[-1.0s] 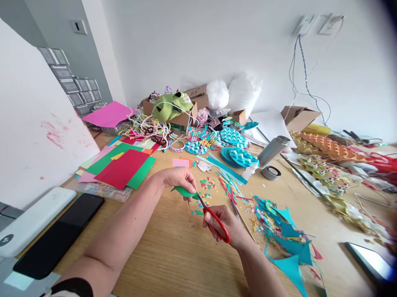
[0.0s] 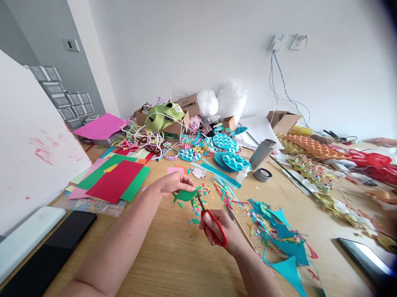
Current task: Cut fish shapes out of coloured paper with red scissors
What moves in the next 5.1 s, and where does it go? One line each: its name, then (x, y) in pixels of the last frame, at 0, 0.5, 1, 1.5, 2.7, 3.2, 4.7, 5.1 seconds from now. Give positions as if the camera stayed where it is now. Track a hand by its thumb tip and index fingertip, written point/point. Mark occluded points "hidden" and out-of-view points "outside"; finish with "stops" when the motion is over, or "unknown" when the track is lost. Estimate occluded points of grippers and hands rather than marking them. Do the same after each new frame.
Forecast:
red scissors: (210, 219) (212, 217) (214, 219) (215, 220) (214, 219) (213, 219) (182, 259) (180, 264)
green paper fish: (185, 196) (193, 206) (198, 208) (199, 208) (198, 208) (198, 208) (192, 190) (195, 192)
left hand: (198, 191)/(193, 190) (203, 199)/(199, 195) (206, 198)/(202, 197) (207, 198)/(202, 197) (206, 198)/(202, 197) (206, 198)/(202, 197) (194, 185)/(191, 181) (197, 190)/(197, 182)
right hand: (203, 213)/(201, 231) (206, 207)/(201, 226) (209, 206)/(201, 224) (209, 207)/(202, 224) (206, 207)/(202, 225) (206, 207)/(202, 225) (185, 262)/(187, 261) (180, 270)/(185, 264)

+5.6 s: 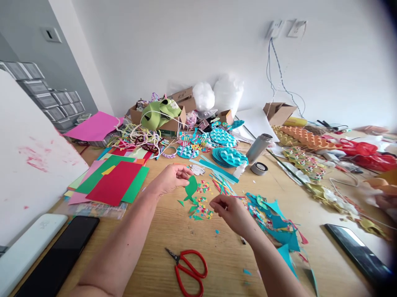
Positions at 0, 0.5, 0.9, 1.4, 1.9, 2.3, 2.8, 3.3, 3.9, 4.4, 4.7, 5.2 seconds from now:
green paper fish: (191, 188) (181, 180) (181, 181) (183, 181) (184, 182) (183, 181) (183, 182) (182, 180) (180, 177) (179, 177) (179, 178) (191, 183)
bunch of green paper scraps: (193, 210) (193, 210) (194, 207) (264, 206) hidden hidden hidden hidden hidden hidden hidden hidden
left hand: (189, 184)/(192, 176) (179, 177)/(182, 170) (179, 178)/(182, 170) (183, 178)/(184, 171) (183, 179)/(185, 172) (182, 179)/(184, 171) (182, 179)/(185, 171) (180, 177)/(184, 170) (178, 175)/(181, 169) (178, 175)/(181, 168) (178, 174)/(181, 168) (187, 182)/(191, 171)
right hand: (211, 202)/(211, 209) (194, 202)/(195, 201) (193, 201)/(198, 202) (262, 206)/(271, 215) (212, 214)/(210, 219) (202, 217)/(200, 219) (203, 216)/(199, 217) (206, 219)/(200, 220) (185, 201)/(183, 201) (184, 200)/(181, 202) (201, 198)/(197, 200) unknown

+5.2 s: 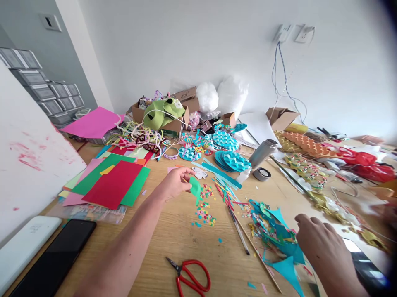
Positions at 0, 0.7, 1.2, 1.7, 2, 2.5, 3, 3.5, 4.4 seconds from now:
green paper fish: (195, 189) (217, 176) (202, 172) (189, 173) (170, 177) (189, 165) (166, 170) (160, 168) (163, 169)
left hand: (192, 188)/(196, 176) (188, 177)/(188, 166) (164, 152)/(158, 146) (144, 148)/(135, 141) (137, 149)/(126, 141) (133, 149)/(122, 141) (129, 149)/(119, 141) (124, 147)/(113, 141) (129, 148)/(119, 139)

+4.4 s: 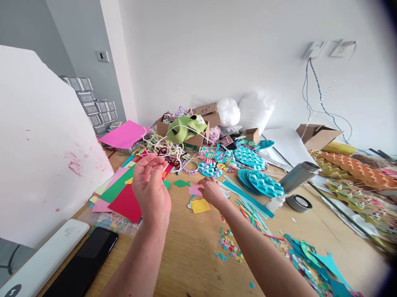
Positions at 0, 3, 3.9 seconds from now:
left hand: (163, 166)/(154, 156) (211, 179)/(204, 167) (222, 188)/(213, 174)
right hand: (198, 189)/(198, 184) outside outside

